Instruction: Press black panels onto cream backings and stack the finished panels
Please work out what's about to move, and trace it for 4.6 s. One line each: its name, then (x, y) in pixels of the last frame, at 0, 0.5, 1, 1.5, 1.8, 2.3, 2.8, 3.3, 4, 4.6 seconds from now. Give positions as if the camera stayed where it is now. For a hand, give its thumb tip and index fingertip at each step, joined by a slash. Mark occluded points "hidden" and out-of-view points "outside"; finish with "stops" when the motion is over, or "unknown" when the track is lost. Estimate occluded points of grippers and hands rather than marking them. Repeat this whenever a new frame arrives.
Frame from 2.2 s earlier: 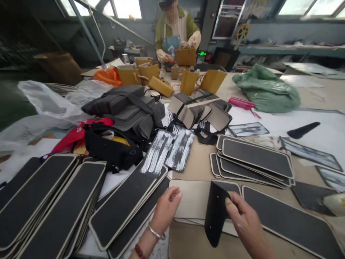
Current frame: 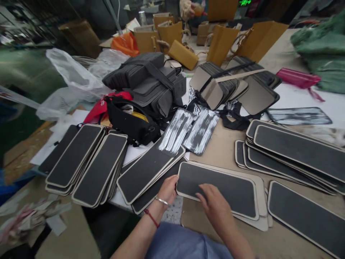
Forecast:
left hand: (183, 177)/(184, 181) (183, 176)/(181, 180) (184, 178)/(184, 181) (184, 178)/(184, 182) (185, 177)/(184, 182) (189, 180)/(188, 184) (188, 180)/(187, 185) (186, 181)/(185, 186) (188, 183)/(189, 183) (194, 196)/(191, 185)
right hand: (202, 194)/(203, 187) (192, 190)/(187, 185) (193, 192)/(189, 188) (195, 193)/(190, 190) (196, 193)/(190, 192) (239, 202)/(238, 195) (256, 201)/(258, 203) (259, 198)/(259, 202) stops

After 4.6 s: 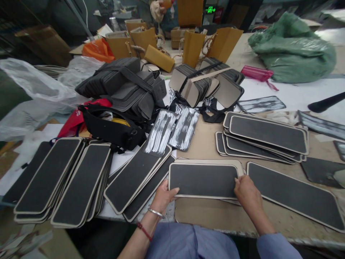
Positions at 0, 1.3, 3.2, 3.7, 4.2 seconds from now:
black panel: (203, 181) (204, 180) hidden (310, 200) (310, 200)
cream backing: (203, 181) (204, 180) hidden (310, 200) (310, 200)
left hand: (181, 189)/(179, 180) (177, 182)/(178, 176) (252, 189)/(247, 189) (196, 190)/(196, 197) (171, 177)/(173, 177)
right hand: (237, 179)/(239, 182) (190, 187)/(192, 169) unknown

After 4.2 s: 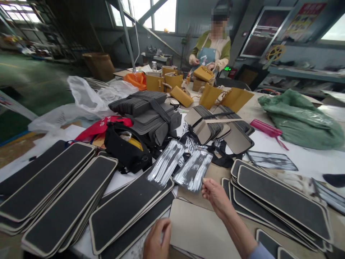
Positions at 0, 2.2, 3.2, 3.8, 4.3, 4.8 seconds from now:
black panel: (194, 169) (235, 229) (208, 235) (211, 236) (210, 232) (209, 228)
cream backing: (201, 230) (201, 230) (206, 235) (210, 236) (209, 231) (209, 227)
left hand: (170, 224)/(171, 224) outside (177, 219)/(171, 226) (171, 220)/(170, 226) (188, 156)/(186, 159) (173, 215)/(174, 216)
right hand: (201, 179)/(203, 184) (267, 257)/(257, 254) (252, 257)/outside (249, 257)/outside unknown

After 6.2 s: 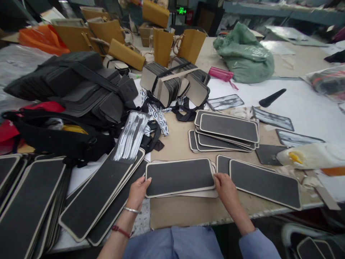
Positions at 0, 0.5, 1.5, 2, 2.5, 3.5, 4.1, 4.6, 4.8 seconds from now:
left hand: (154, 178)/(154, 178) (154, 178)/(153, 177) (155, 179)/(154, 178) (155, 178)/(154, 177) (155, 178)/(155, 179) (150, 183)/(151, 184) (150, 180)/(151, 183) (148, 171)/(146, 179) (148, 172)/(144, 181)
right hand: (216, 177)/(214, 177) (206, 172)/(207, 167) (214, 176)/(215, 182) (210, 173)/(212, 173) (193, 173)/(194, 159) (207, 166)/(210, 167) (208, 169)/(209, 172) stops

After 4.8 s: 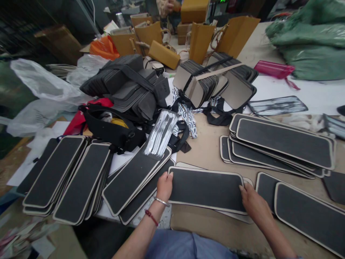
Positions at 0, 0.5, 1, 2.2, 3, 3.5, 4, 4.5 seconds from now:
black panel: (206, 190) (204, 189) (207, 189) (206, 191) (208, 194) (209, 194) (208, 193) (216, 198)
cream backing: (206, 190) (204, 189) (207, 189) (206, 191) (208, 194) (209, 194) (208, 193) (216, 198)
left hand: (173, 173)/(169, 181) (173, 173)/(169, 181) (174, 173)/(170, 182) (173, 171)/(174, 180) (179, 184)/(177, 182) (176, 184)/(178, 179) (176, 183)/(178, 178) (178, 185)/(180, 180)
right hand: (241, 187)/(241, 189) (241, 187)/(241, 190) (240, 184)/(241, 190) (240, 185)/(239, 190) (242, 186)/(239, 190) (244, 188)/(247, 196) (242, 190)/(238, 188) (250, 191)/(248, 197)

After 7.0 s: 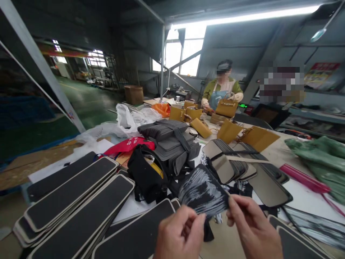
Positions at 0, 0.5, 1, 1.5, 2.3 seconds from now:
black panel: (203, 193) outside outside hidden outside
right hand: (228, 201)/(227, 198) outside outside outside outside

